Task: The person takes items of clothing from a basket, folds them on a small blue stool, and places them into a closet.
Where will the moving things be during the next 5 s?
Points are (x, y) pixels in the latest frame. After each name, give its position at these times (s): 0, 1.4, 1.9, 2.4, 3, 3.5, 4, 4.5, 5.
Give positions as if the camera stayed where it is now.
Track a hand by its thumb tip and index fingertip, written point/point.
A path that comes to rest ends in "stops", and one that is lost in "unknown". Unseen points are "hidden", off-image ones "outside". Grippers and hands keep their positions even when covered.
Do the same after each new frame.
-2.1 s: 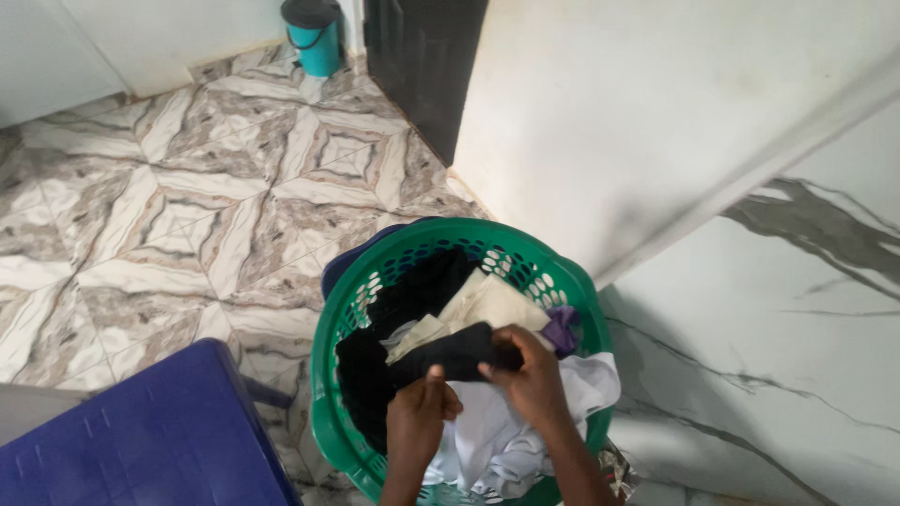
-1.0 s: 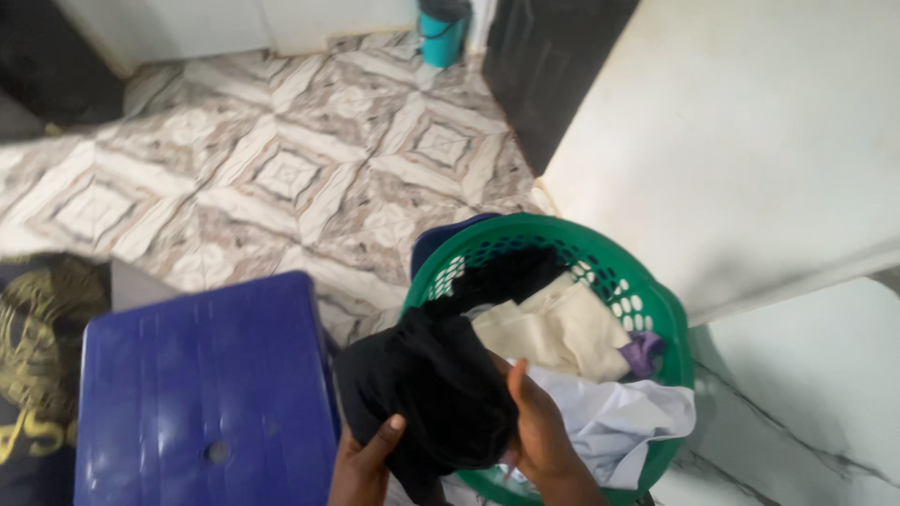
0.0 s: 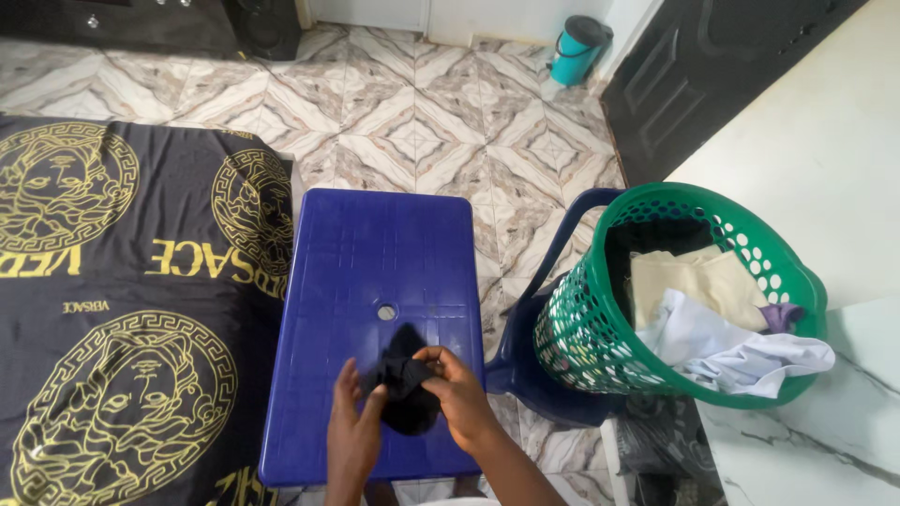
black skirt with pink tag: (404, 382) (379, 380) (337, 207) (392, 297) (391, 336) (385, 353) (378, 348) (372, 303) (384, 301)
left hand: (378, 390)/(348, 363) (279, 381)/(281, 369) (231, 153)/(231, 134) (323, 400)/(327, 381) (315, 473)/(320, 460) (319, 497)/(320, 477) (314, 437)/(313, 427) (317, 267)/(311, 268) (332, 249)/(325, 252)
right hand: (420, 380)/(416, 360) (508, 322)/(488, 300) (499, 156)/(480, 126) (463, 392)/(458, 383) (454, 475)/(445, 458) (455, 483)/(447, 473) (463, 434)/(463, 422) (431, 258)/(435, 262) (428, 252)/(434, 251)

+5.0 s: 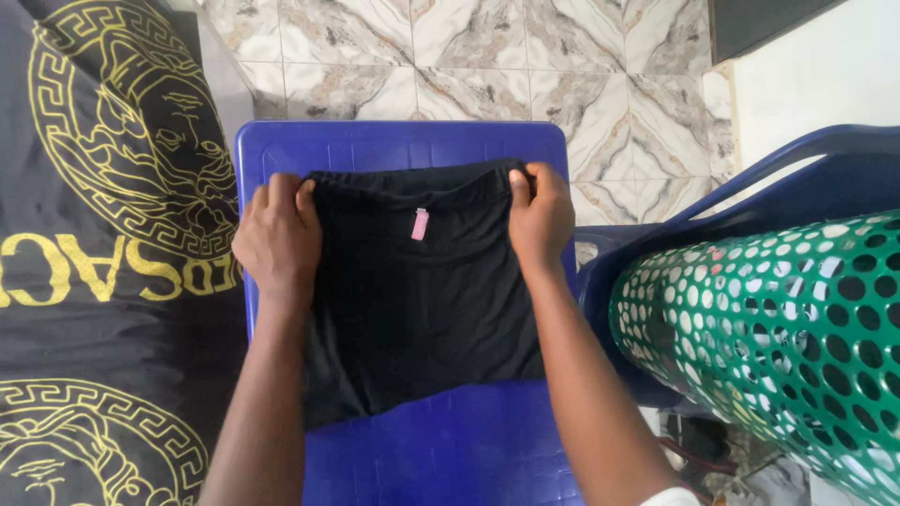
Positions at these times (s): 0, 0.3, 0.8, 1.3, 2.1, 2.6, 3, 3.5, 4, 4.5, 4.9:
black skirt with pink tag: (419, 288) (428, 288) (429, 301) (418, 297) (364, 386) (416, 386) (434, 373) (406, 332) (419, 361) (402, 345) (410, 373)
left hand: (305, 176)/(292, 180) (426, 241)/(416, 196) (374, 347)/(340, 303) (305, 404)/(279, 405) (233, 362)/(197, 351) (407, 268)/(396, 250) (377, 274)/(320, 263) (313, 254)/(307, 251) (352, 296)/(329, 259) (429, 492)/(420, 432) (382, 503)/(400, 463)
right hand: (514, 171)/(527, 169) (439, 236)/(451, 186) (481, 324)/(515, 281) (316, 447)/(316, 417) outside/(359, 500) (459, 468)/(482, 435) (489, 450)/(532, 423) (382, 488)/(384, 439) outside/(378, 454) (489, 429)/(506, 419) (483, 479)/(501, 448)

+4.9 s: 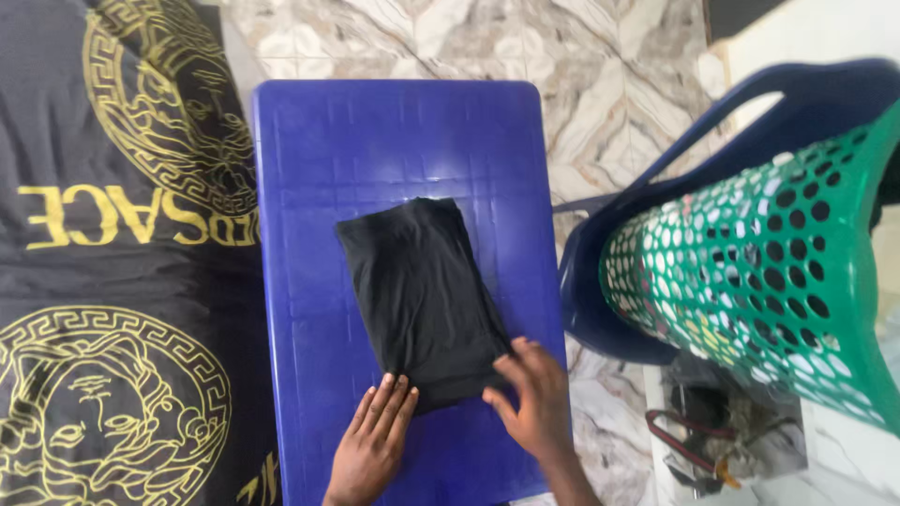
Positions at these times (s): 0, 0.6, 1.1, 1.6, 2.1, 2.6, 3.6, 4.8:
black skirt with pink tag: (419, 299) (414, 353) (413, 319) (403, 314) (419, 316) (420, 304) outside outside
left hand: (393, 423)/(410, 385) (390, 465)/(398, 436) (365, 299)/(351, 295) (382, 293)/(376, 280) (376, 281)/(366, 282) (388, 302)/(343, 298) outside outside
right hand: (488, 393)/(504, 361) (509, 416)/(499, 402) (453, 287)/(471, 258) (421, 318)/(420, 301) (386, 370)/(385, 367) (446, 283)/(491, 270) outside outside

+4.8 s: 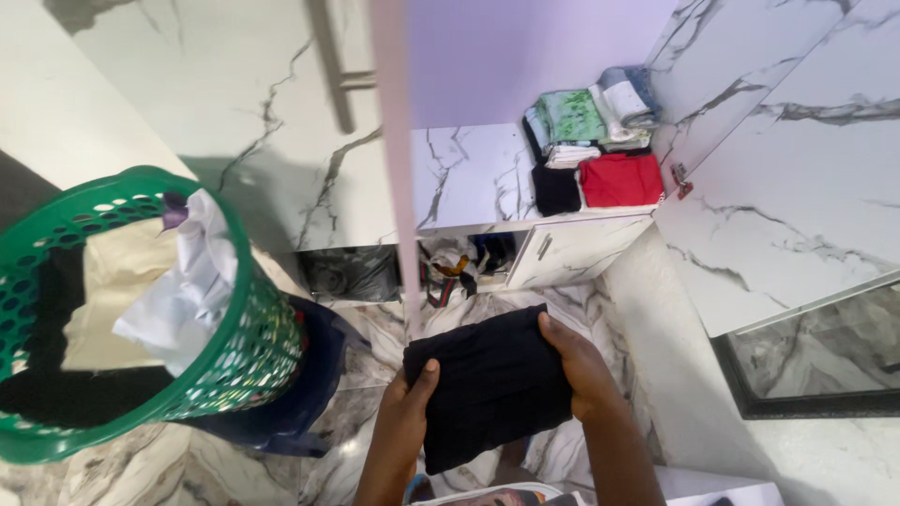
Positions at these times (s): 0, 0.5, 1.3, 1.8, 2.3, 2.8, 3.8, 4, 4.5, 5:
black skirt with pink tag: (488, 387) (553, 327) (565, 238) (566, 207) (553, 186) (541, 189) (539, 179) (544, 183) stops
left hand: (432, 361)/(447, 358) (532, 282)/(535, 290) (555, 162)/(556, 171) (540, 123)/(548, 143) (532, 141)/(542, 144) (521, 146)/(524, 157) (542, 125)/(522, 120) (545, 130)/(524, 123) (553, 125)/(531, 117) (540, 171)/(511, 167)
right hand: (546, 317)/(521, 326) (640, 235)/(612, 244) (642, 119)/(620, 129) (589, 87)/(580, 96) (539, 111)/(531, 106) (526, 115)/(521, 109) (532, 123)/(525, 111) (549, 121)/(540, 107) (546, 122)/(535, 111) (534, 166)/(511, 156)

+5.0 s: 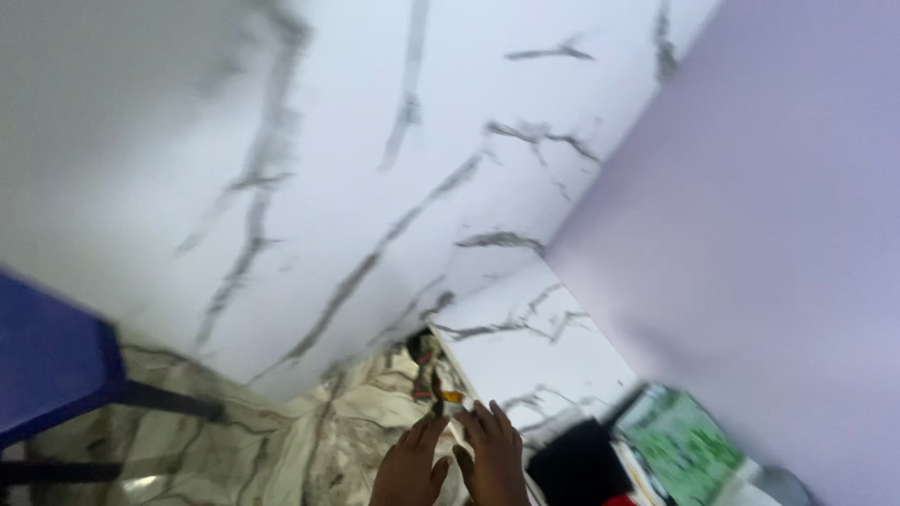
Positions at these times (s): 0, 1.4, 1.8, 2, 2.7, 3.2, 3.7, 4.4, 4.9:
black jeans: hidden hidden hidden hidden hidden hidden hidden (272, 133) (216, 109)
cream garment: hidden (255, 114) (255, 114) (255, 114) (255, 114) (255, 114) (243, 100) (228, 133) (238, 141)
small black garment: hidden (178, 128) (178, 128) (178, 128) (178, 128) (157, 111) (201, 142) (181, 132) (181, 132)
gray underwear with lettered waistband: hidden hidden hidden hidden hidden hidden (184, 108) (184, 108) (214, 120)
left hand: (448, 462)/(443, 416) (47, 305)/(44, 266) (53, 245)/(64, 207) (64, 227)/(88, 192) (137, 108)/(151, 90) (163, 105)/(160, 91) (205, 154)/(206, 132) (192, 119)/(192, 105) (211, 109)/(195, 119)
right hand: (458, 450)/(459, 410) (33, 297)/(27, 256) (58, 242)/(68, 206) (77, 226)/(93, 191) (161, 91)/(169, 81) (154, 120)/(162, 105) (238, 114)/(255, 110) (236, 152)/(242, 151) (252, 150)/(258, 144)

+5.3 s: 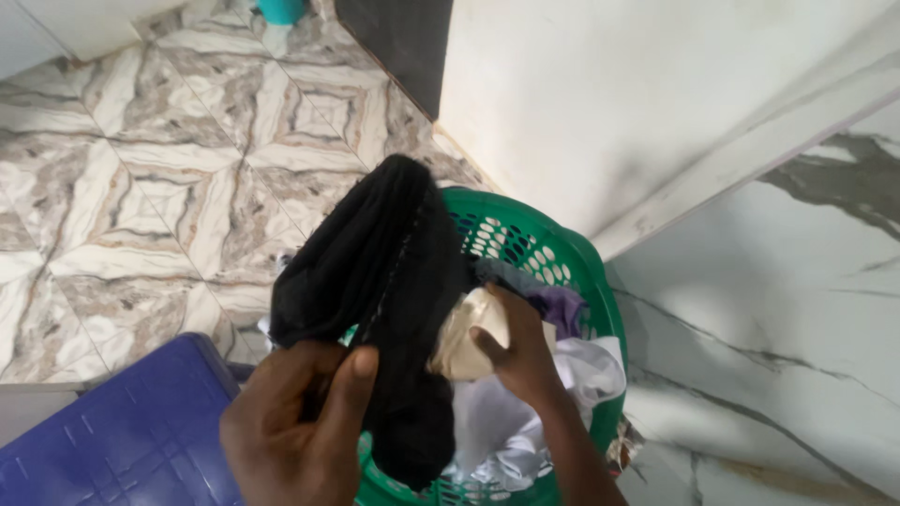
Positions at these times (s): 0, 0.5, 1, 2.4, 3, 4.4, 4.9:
black jeans: (373, 281) (490, 376) (521, 461) outside outside outside outside
cream garment: (471, 337) hidden hidden (525, 451) stops
left hand: (366, 352)/(352, 371) (423, 458)/(392, 430) outside outside outside outside outside
right hand: (482, 338)/(492, 293) (632, 311)/(633, 278) (555, 356)/(552, 325) outside outside outside outside

